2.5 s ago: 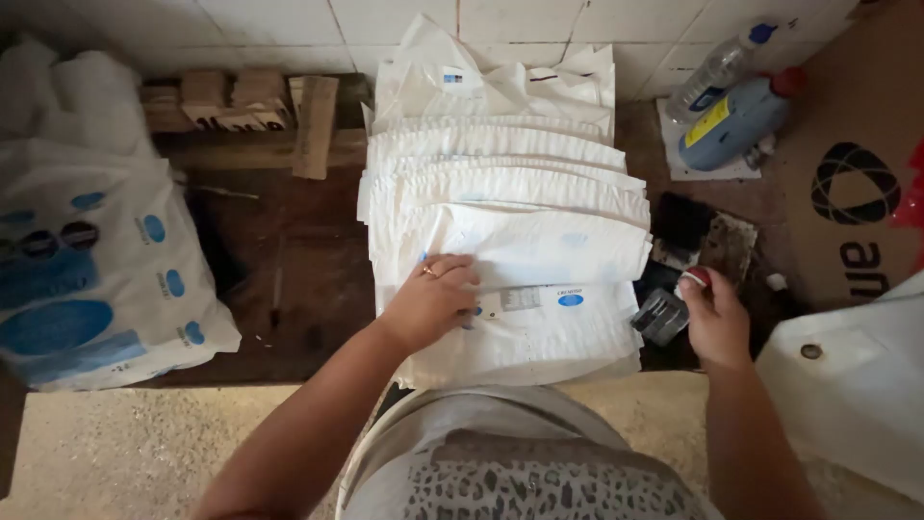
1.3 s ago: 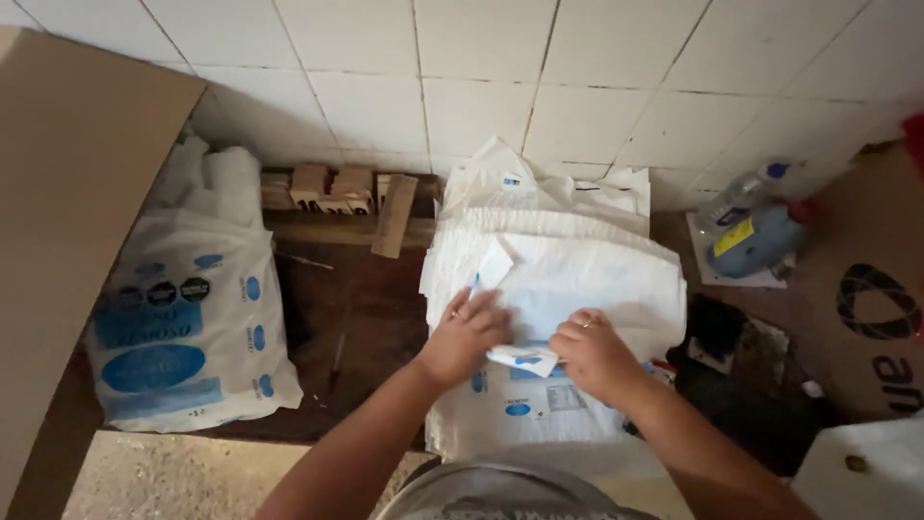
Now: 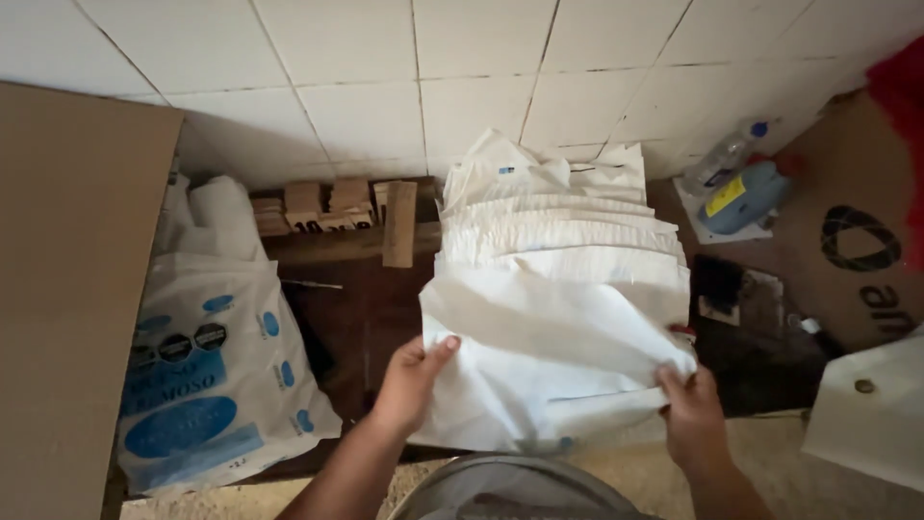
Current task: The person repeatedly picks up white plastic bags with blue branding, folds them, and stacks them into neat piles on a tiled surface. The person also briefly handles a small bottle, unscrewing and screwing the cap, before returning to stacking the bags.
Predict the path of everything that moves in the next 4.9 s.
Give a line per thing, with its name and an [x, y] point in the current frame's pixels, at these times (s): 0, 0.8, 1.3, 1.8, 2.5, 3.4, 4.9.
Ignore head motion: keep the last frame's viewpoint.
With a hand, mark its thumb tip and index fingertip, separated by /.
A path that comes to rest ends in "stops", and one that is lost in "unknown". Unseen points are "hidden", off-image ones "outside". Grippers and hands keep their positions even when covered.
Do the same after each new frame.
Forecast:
single white bag with blue branding: [549, 361] [606, 404] [564, 433] [297, 417] [359, 345] [379, 327] [333, 324]
bundle of white printed plastic bags: [563, 246] [563, 246] [563, 246] [560, 274] [557, 236] [566, 298] [511, 321]
left hand: [454, 342]/[460, 346] [558, 431]/[572, 399] [437, 418]/[484, 396] [444, 389]/[438, 392] [479, 396]/[515, 366] [491, 298]/[486, 288] [346, 415]/[338, 412]
right hand: [665, 367]/[671, 362] [672, 411]/[678, 412] [692, 462]/[673, 452] [568, 365]/[564, 320] [543, 287]/[527, 256] [588, 360]/[571, 333] [547, 333]/[527, 315]

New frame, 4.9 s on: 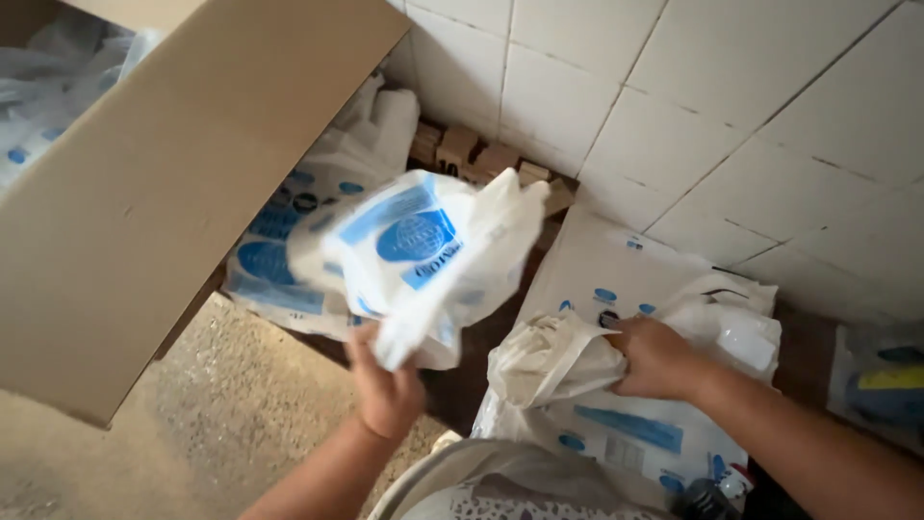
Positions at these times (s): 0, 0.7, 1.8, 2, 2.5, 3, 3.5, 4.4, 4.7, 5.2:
single white bag with blue branding: [426, 260] [414, 306] [475, 307] [473, 293] [466, 302] [470, 294] [489, 326] [488, 342] [483, 335] [453, 329]
bundle of white printed plastic bags: [577, 354] [537, 334] [598, 366] [578, 383] [558, 358] [567, 383] [565, 414] [546, 436] [540, 439] [490, 455]
left hand: [394, 339]/[389, 332] [439, 365]/[486, 365] [571, 441]/[562, 431] [479, 393]/[469, 380] [572, 425]/[572, 397] [531, 407]/[535, 406] [509, 462]/[504, 460] [501, 493]/[478, 445] [492, 433]/[470, 403] [467, 407]/[454, 378]
right hand: [602, 388]/[593, 359] [572, 372]/[566, 332] [529, 337]/[537, 333] [522, 348]/[528, 323] [541, 301]/[540, 302] [540, 295]/[542, 285] [588, 357]/[591, 357] [604, 404]/[597, 382] [566, 398]/[558, 375] [503, 459]/[532, 449]

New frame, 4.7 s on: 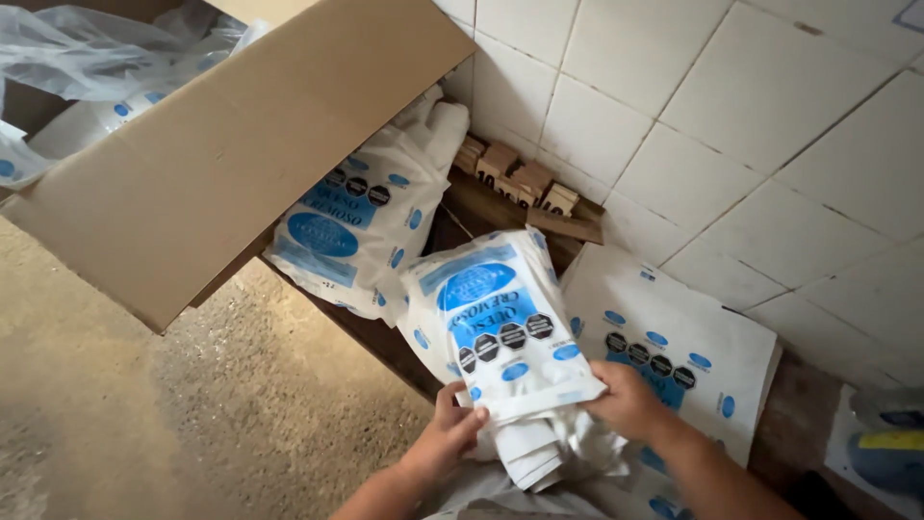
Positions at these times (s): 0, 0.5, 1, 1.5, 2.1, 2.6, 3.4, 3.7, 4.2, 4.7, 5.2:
single white bag with blue branding: [498, 321] [474, 301] [485, 268] [473, 281] [465, 280] [407, 275] hidden hidden hidden hidden hidden
bundle of white printed plastic bags: [537, 426] [490, 421] [459, 366] [451, 374] [452, 373] [375, 372] hidden hidden hidden hidden hidden
thick bundle of white printed plastic bags: hidden hidden hidden hidden hidden hidden [182, 151] [156, 127] [160, 128] [182, 123] [192, 125]
clear plastic liner bag: [94, 55] [94, 55] [94, 55] [94, 55] [94, 55] [94, 55] [94, 55] outside [16, 32] [99, 57] [112, 64]
left hand: [492, 414]/[473, 391] [472, 387]/[465, 358] [431, 322]/[426, 302] [411, 409]/[465, 369] [403, 398]/[435, 344] [361, 325]/[357, 277] [116, 188]/[107, 181] [98, 167]/[110, 161] [90, 166]/[109, 166] [91, 179]/[97, 172] [88, 185]/[95, 174]
right hand: [566, 400]/[561, 378] [501, 432]/[529, 426] [471, 374]/[487, 368] [478, 415]/[496, 351] [488, 440]/[497, 374] [502, 379]/[504, 348] [241, 161]/[245, 147] [160, 156]/[141, 135] [172, 85]/[176, 75] [233, 34]/[245, 41] [248, 34]/[250, 34]

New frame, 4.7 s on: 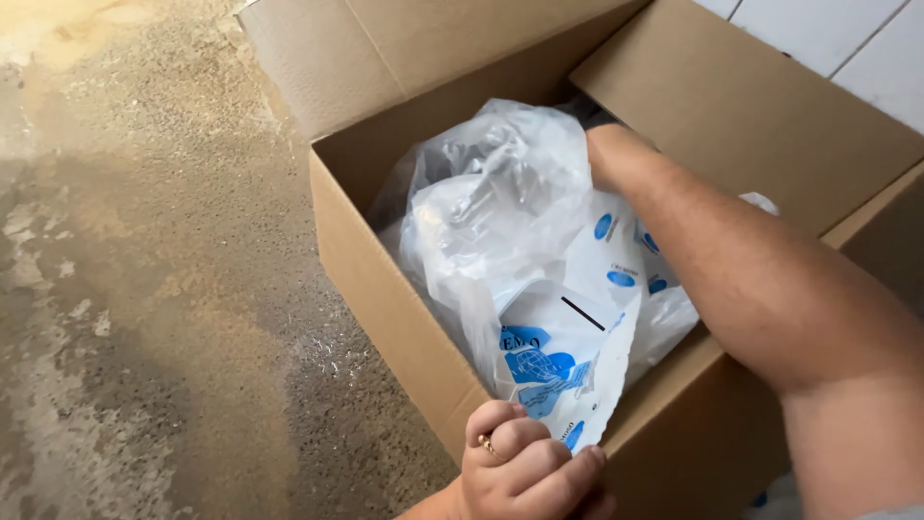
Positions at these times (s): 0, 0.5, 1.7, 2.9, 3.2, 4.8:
thick bundle of white printed plastic bags: [484, 231] [482, 227] [453, 241] [462, 233] [466, 234] hidden
clear plastic liner bag: [498, 195] [490, 191] [475, 197] [480, 188] [482, 188] [594, 139]
left hand: [608, 485]/[594, 455] [602, 495]/[585, 452] [578, 434]/[550, 462] [575, 439]/[592, 447] [581, 437]/[591, 444] [610, 490]/[605, 440]
right hand: [592, 160]/[589, 162] [591, 153]/[587, 150] [530, 231]/[529, 234] [463, 212]/[469, 224] [467, 212]/[474, 226] unknown

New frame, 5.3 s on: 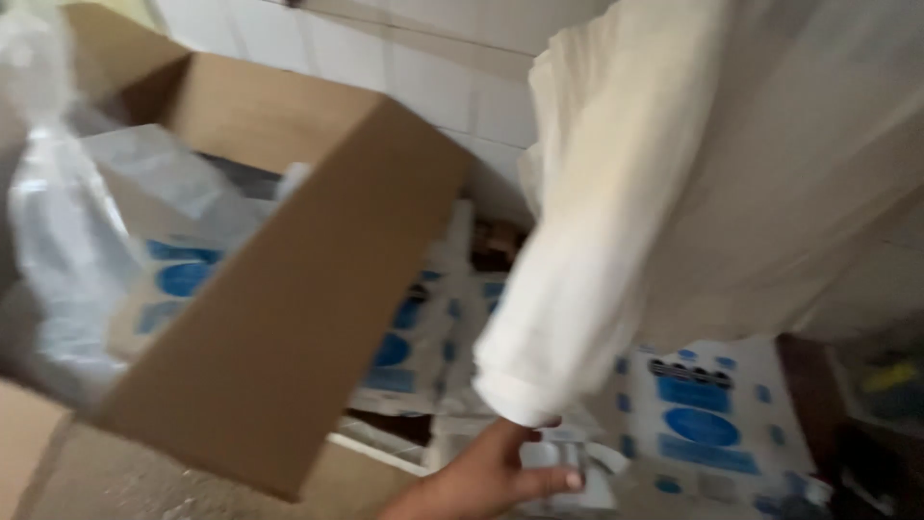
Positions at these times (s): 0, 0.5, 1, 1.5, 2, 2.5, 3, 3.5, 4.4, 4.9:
thick bundle of white printed plastic bags: hidden [832, 198] [850, 291] [757, 339] [696, 362] [680, 360] [670, 355] [767, 325] [744, 359] [738, 379]
left hand: [575, 479]/[566, 394] [789, 297]/[743, 265] [760, 267]/[830, 281] [603, 403]/[671, 401] [584, 424]/[618, 427] [614, 442]/[611, 441] [632, 434]/[619, 428] [709, 361]/[695, 325] [622, 294]/[594, 275] [699, 393]/[701, 336]

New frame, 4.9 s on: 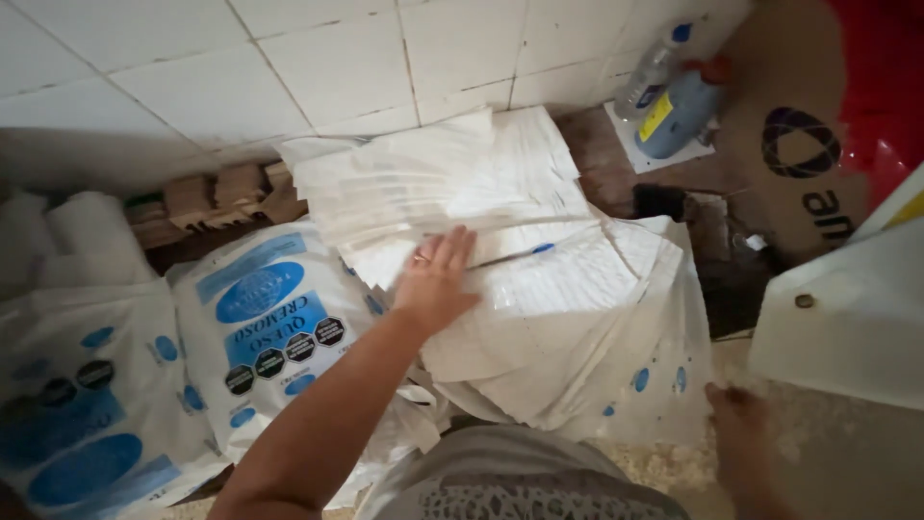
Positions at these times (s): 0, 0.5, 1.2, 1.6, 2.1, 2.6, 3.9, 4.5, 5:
thick bundle of white printed plastic bags: [513, 267] [523, 284] [525, 286] [525, 290] [528, 288] [525, 294] [506, 278] stops
left hand: [479, 297]/[472, 232] [478, 301]/[487, 284] [515, 358]/[524, 318] [495, 303]/[500, 307] [559, 394]/[547, 305] [524, 329]/[527, 306] [473, 359]/[452, 334] [464, 307]/[461, 314] [485, 358]/[473, 352]
right hand: [704, 385]/[705, 401] [654, 443]/[656, 410] [657, 424]/[644, 400] [659, 454]/[658, 422] [659, 428]/[645, 399] [714, 386]/[744, 339] [529, 268]/[506, 259] [520, 312]/[500, 280] [537, 295]/[530, 299]

